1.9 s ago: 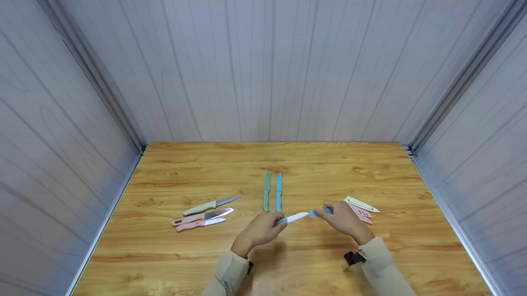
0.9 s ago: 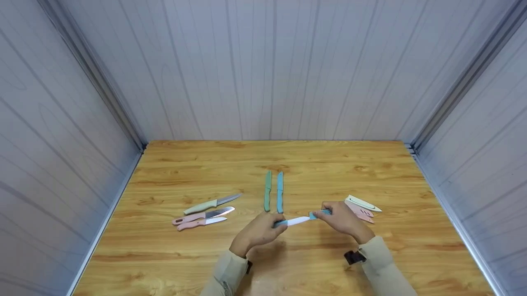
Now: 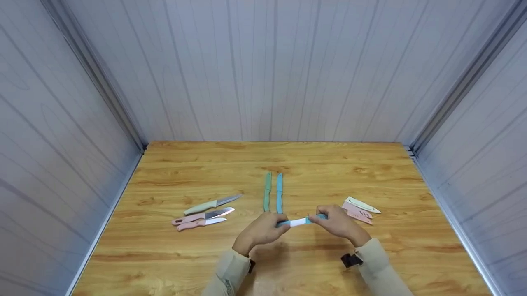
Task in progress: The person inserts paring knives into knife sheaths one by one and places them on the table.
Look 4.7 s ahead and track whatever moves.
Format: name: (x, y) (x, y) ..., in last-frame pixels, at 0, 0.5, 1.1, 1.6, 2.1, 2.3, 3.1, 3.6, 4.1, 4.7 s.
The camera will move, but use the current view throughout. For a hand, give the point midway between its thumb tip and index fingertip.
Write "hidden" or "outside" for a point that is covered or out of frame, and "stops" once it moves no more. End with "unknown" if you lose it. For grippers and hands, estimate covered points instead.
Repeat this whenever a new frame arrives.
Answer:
blue paring knife: (287, 224) (288, 224) (289, 225) (291, 225) (293, 225) (294, 226) (294, 222) (295, 218) (311, 217) (303, 205)
blue knife sheath: (319, 217) (316, 219) (316, 220) (313, 220) (313, 221) (312, 221) (312, 216) (312, 207) (313, 194) (303, 187)
left hand: (287, 226) (287, 226) (287, 227) (289, 226) (292, 227) (293, 227) (291, 224) (293, 221) (258, 226) (230, 230)
right hand: (312, 219) (308, 221) (308, 221) (307, 221) (307, 222) (306, 222) (307, 215) (300, 209) (307, 201) (299, 195)

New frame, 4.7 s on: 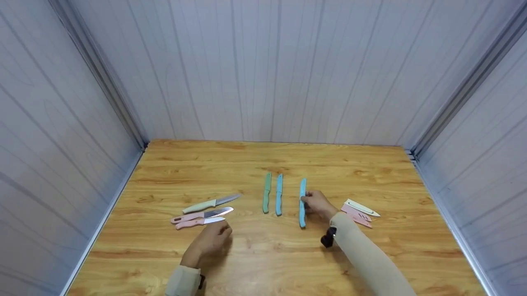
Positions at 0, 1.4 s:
blue paring knife: (302, 206) (291, 199)
blue knife sheath: (303, 188) (291, 184)
left hand: (229, 229) (206, 221)
right hand: (299, 196) (288, 186)

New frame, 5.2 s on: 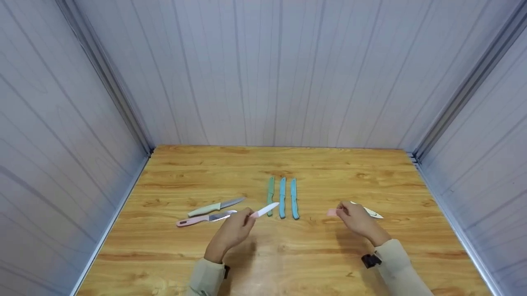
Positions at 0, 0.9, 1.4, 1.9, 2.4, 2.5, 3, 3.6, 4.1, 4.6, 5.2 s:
small pink paring knife: (255, 215) (280, 224) (278, 225) (280, 226) (280, 224) (280, 224) (281, 224) (281, 225) stops
small pink knife sheath: (339, 213) (316, 216) (315, 217) (312, 218) (311, 219) (311, 219) (309, 219) (306, 221) (305, 222) stops
left hand: (254, 218) (278, 225) (275, 226) (278, 226) (278, 225) (278, 225) (279, 224) stops
right hand: (334, 210) (309, 214) (307, 216) (305, 217) (302, 218) (302, 218) (300, 219) (296, 221) stops

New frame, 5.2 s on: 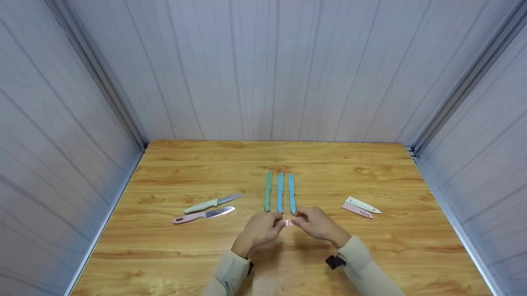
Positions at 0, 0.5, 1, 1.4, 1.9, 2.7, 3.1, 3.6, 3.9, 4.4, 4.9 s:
small pink paring knife: (284, 223) (284, 223) (284, 222) (285, 220) (291, 218) (311, 219) (317, 214) (313, 208) (306, 201) (304, 198) (303, 198)
small pink knife sheath: (301, 221) (301, 220) (301, 218) (303, 211) (304, 201) (311, 196) (311, 195) (309, 191) (305, 185) stops
left hand: (281, 223) (282, 223) (281, 224) (280, 224) (288, 223) (264, 223) (242, 222) (230, 225) stops
right hand: (291, 220) (290, 219) (294, 218) (298, 208) (294, 202) (306, 199) (309, 198) (309, 195) (304, 188) stops

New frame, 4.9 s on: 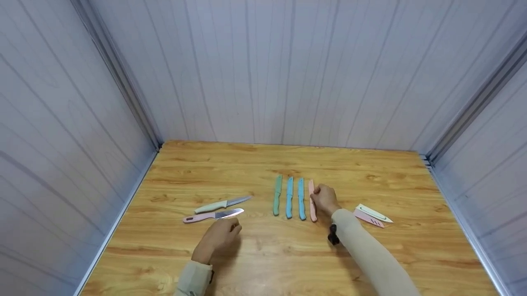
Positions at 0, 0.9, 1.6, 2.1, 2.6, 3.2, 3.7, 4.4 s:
wide-bladed pink knife: (213, 215) (213, 215) (210, 215) (212, 217) (213, 222) (215, 224) (226, 217) (264, 217)
wide pink slotted sheath: (368, 218) (368, 218) (368, 218) (366, 217) (364, 222) (363, 225) (357, 217) (338, 210)
left hand: (237, 227) (211, 216) (208, 217) (207, 219) (207, 223) (212, 226) (224, 217) (261, 217)
right hand: (310, 193) (335, 196) (365, 211) (366, 216) (366, 221) (362, 224) (355, 214) (332, 208)

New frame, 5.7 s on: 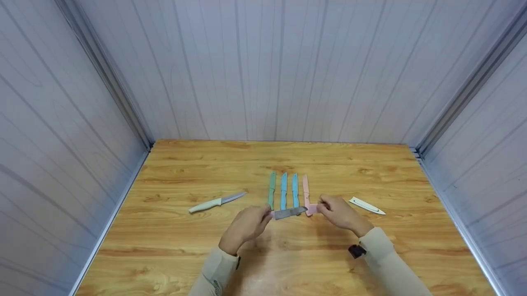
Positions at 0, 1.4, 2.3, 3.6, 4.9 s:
wide-bladed pink knife: (273, 215) (272, 217) (273, 219) (281, 217) (284, 216)
wide pink slotted sheath: (321, 208) (320, 208) (317, 213) (312, 215) (308, 215)
right hand: (316, 206) (314, 206) (308, 212) (304, 214) (300, 213)

